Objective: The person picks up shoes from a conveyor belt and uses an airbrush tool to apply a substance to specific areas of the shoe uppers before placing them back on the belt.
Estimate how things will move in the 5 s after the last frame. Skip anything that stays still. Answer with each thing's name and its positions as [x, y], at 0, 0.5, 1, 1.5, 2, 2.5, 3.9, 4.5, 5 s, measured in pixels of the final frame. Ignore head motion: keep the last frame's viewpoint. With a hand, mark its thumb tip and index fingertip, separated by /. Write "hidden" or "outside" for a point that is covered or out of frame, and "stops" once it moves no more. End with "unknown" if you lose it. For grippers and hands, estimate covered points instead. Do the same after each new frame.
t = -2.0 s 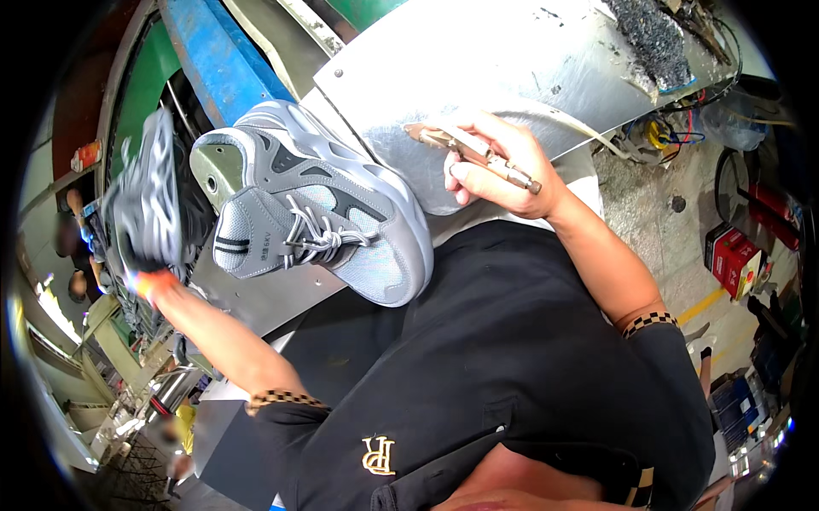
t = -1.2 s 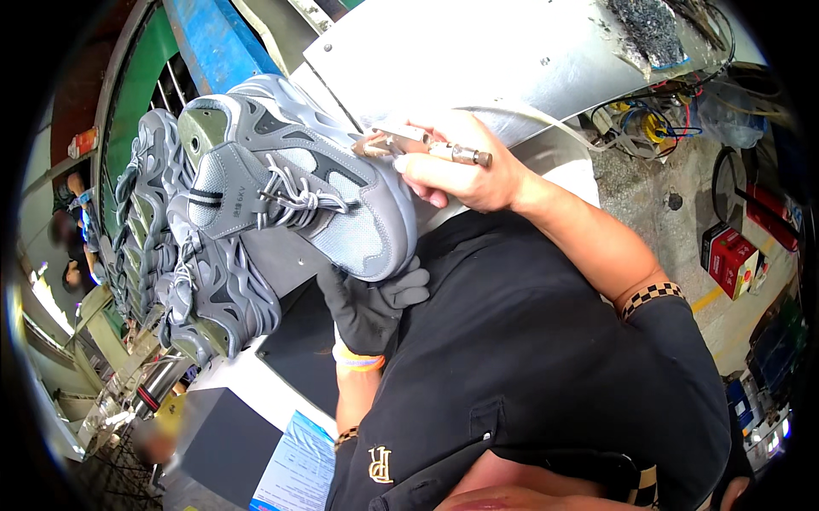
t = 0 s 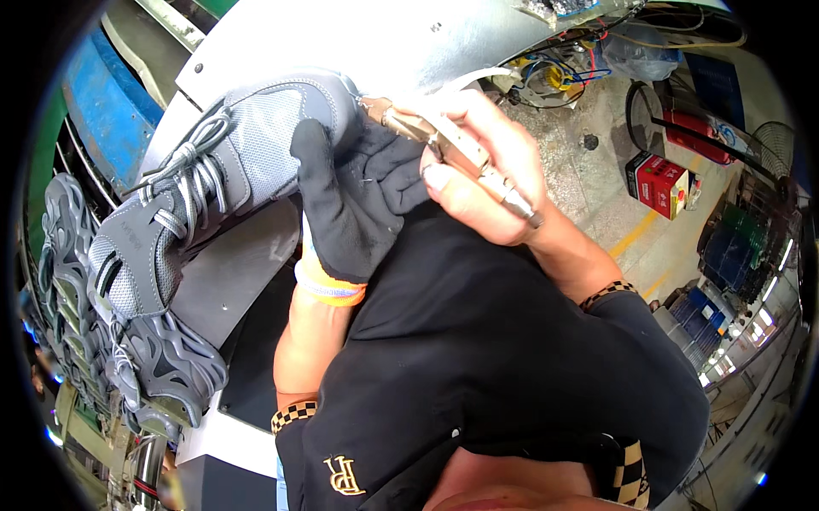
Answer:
metal airbrush with hose: [454, 151] [484, 56] [541, 2] [558, 6] outside outside [599, 43] hidden outside
gray sneaker: [218, 179] [201, 160] [217, 47] hidden hidden hidden hidden hidden hidden
gray sneaker: [67, 230] [67, 230] [67, 230] [67, 230] [50, 209] [200, 129] [85, 411] [63, 273] [86, 164]
left hand: [277, 133]/[396, 104] [327, 212]/[278, 140] [143, 165]/[131, 131] unknown
right hand: [433, 173]/[411, 112] [470, 66]/[442, 23] [536, 0]/outside [556, 9]/outside outside outside [582, 30]/[575, 2] unknown

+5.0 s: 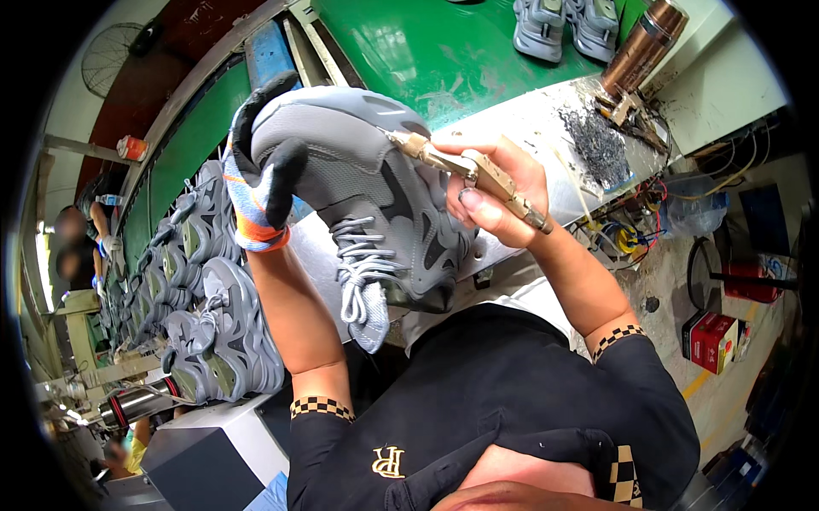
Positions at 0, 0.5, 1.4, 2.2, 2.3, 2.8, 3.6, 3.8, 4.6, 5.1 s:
metal airbrush with hose: [473, 174] [474, 211] [479, 241] [420, 246] [419, 247] [415, 244] [493, 272] [519, 258] [511, 229] [571, 174]
gray sneaker: [377, 198] [370, 194] [352, 211] [332, 279] [341, 281] [350, 261] [363, 245] [373, 247] [383, 233] [377, 234]
left hand: [296, 145]/[276, 86] [262, 129]/[269, 90] [247, 154]/[261, 131] [303, 356]/[313, 337] [323, 361]/[333, 343] [353, 333]/[388, 320] [391, 288]/[441, 288] [413, 270]/[471, 275] [457, 203]/[499, 203] [324, 293]/[292, 253]
right hand: [464, 196]/[436, 142] [466, 226]/[448, 185] [471, 255]/[452, 221] [411, 256]/[399, 223] [411, 260]/[398, 228] [407, 257]/[393, 232] [485, 285]/[466, 265] [506, 271]/[487, 255] [497, 238]/[490, 211] [564, 179]/[557, 155]

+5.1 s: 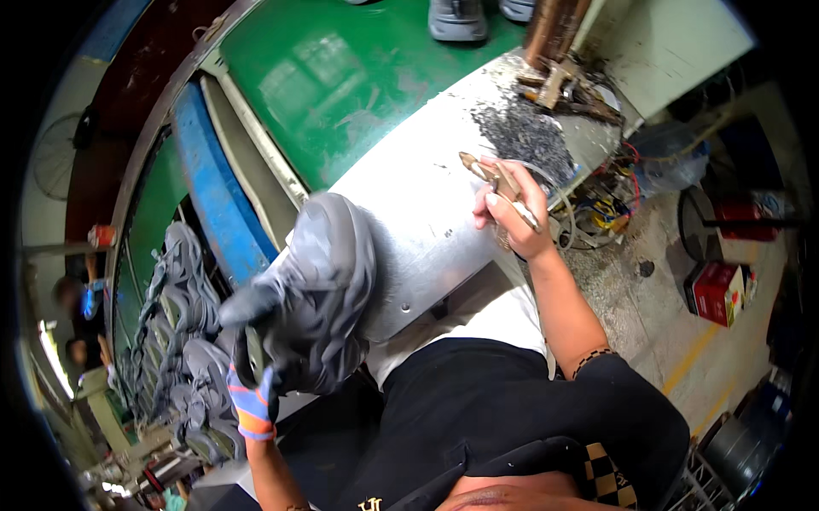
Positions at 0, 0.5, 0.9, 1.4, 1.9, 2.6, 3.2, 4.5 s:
metal airbrush with hose: [502, 189] [525, 190] [528, 182] [538, 171] [582, 227] [306, 366] [351, 280] [386, 294]
gray sneaker: [314, 294] [419, 34] [417, 21] [417, 21] [417, 21] [417, 21] [417, 21] hidden
gray sneaker: [183, 275] [183, 275] [187, 281] [271, 308] [278, 330] [212, 428] [220, 381] [285, 302]
left hand: [274, 366]/[241, 331] [426, 14]/[386, 1] [187, 261]/[164, 255] [337, 338]/[329, 327] [379, 292]/[365, 263] [211, 343]/[159, 258] [184, 294]/[161, 217] [212, 342]/[229, 318]
right hand: [491, 199]/[481, 168] [515, 194]/[513, 156] [523, 184]/[519, 146] [523, 164]/[517, 134] [571, 221]/[568, 185] [306, 375]/[229, 327] [342, 305]/[304, 251] [379, 311]/[361, 284]

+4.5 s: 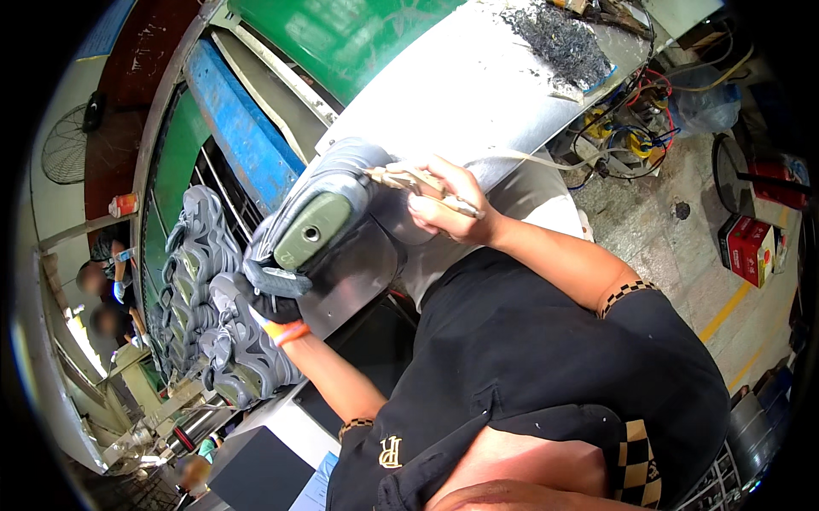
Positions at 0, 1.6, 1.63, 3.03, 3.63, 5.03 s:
metal airbrush with hose: [422, 187] [420, 231] [424, 232] [444, 216] [512, 208] [550, 85]
gray sneaker: [314, 217] [340, 228] [341, 228] [340, 223] [359, 220] [358, 207]
left hand: [237, 271]/[255, 245] [350, 302]/[394, 285] [351, 301]/[395, 283] [361, 291]/[418, 281] [399, 243]/[473, 238] [312, 280]/[281, 247]
right hand: [415, 205]/[394, 178] [415, 243]/[393, 213] [418, 245]/[396, 216] [436, 233]/[408, 214] [499, 230]/[481, 227] [535, 94]/[522, 56]

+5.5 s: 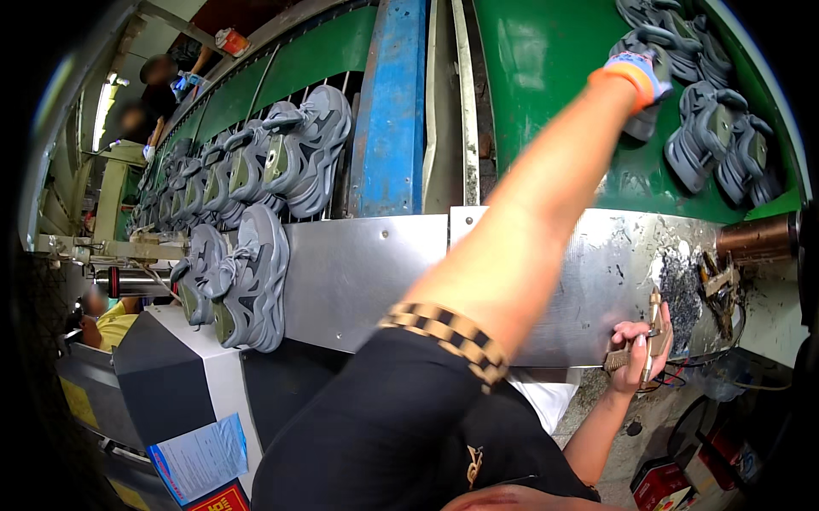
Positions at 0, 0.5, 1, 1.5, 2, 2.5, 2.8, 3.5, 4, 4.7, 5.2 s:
metal airbrush with hose: [651, 335] [658, 330] [679, 322] [681, 314] [644, 352] [540, 452] [534, 376] [516, 347] [503, 352] [497, 357] [461, 331]
gray sneaker: [310, 147] [306, 157] [402, 275] [414, 304] [362, 393] [404, 393] [414, 375] [429, 293] [411, 260] [377, 253] [360, 272]
left hand: [660, 79]/[636, 44] [310, 128]/[290, 114] [440, 349]/[437, 320] [511, 336]/[522, 286] [384, 405]/[306, 305] [382, 317]/[363, 169] [400, 298]/[414, 160] [343, 165]/[366, 95] [338, 146]/[349, 96] [282, 214]/[286, 179] [279, 293]/[286, 267]
right hand: [642, 337]/[662, 303] [652, 326]/[669, 293] [675, 313]/[680, 290] [679, 304]/[688, 281] [637, 348]/[647, 308] [502, 462]/[525, 382] [490, 377]/[490, 320] [493, 356]/[508, 305] [479, 360]/[490, 311] [479, 369]/[481, 322] [445, 337]/[450, 296]

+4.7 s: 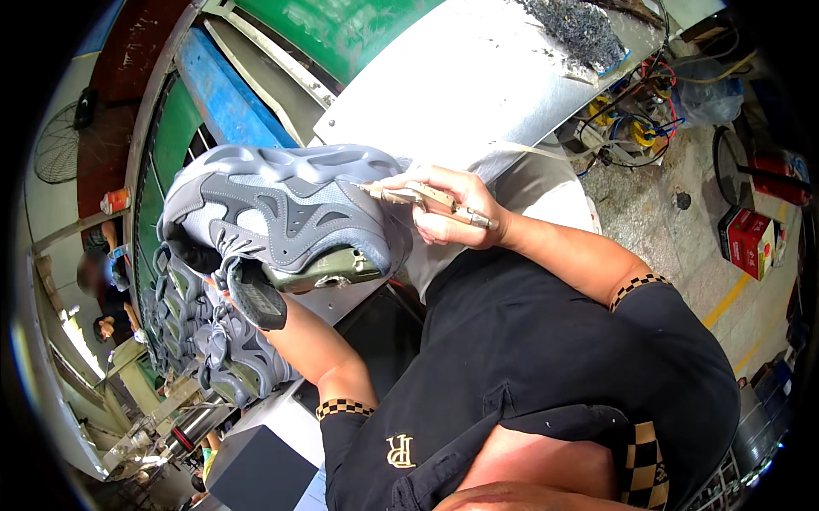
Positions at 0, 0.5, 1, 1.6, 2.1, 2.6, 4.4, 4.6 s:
metal airbrush with hose: [431, 202] [386, 210] [396, 227] [399, 211] [481, 215] [520, 193] [543, 79] [548, 81]
gray sneaker: [288, 217] [304, 243] [331, 257] [340, 233] [357, 225] [361, 214] outside outside
left hand: [202, 255]/[193, 233] [259, 317]/[255, 295] [351, 351]/[376, 323] [356, 309]/[396, 279] [375, 275]/[441, 255] [399, 219]/[480, 202] outside [177, 127]/[174, 138]
right hand: [424, 226]/[386, 184] [375, 226]/[348, 190] [389, 238]/[360, 201] [392, 232]/[365, 208] [475, 234]/[439, 214] [507, 215]/[471, 177] [531, 99]/[520, 55] [537, 98]/[526, 56]

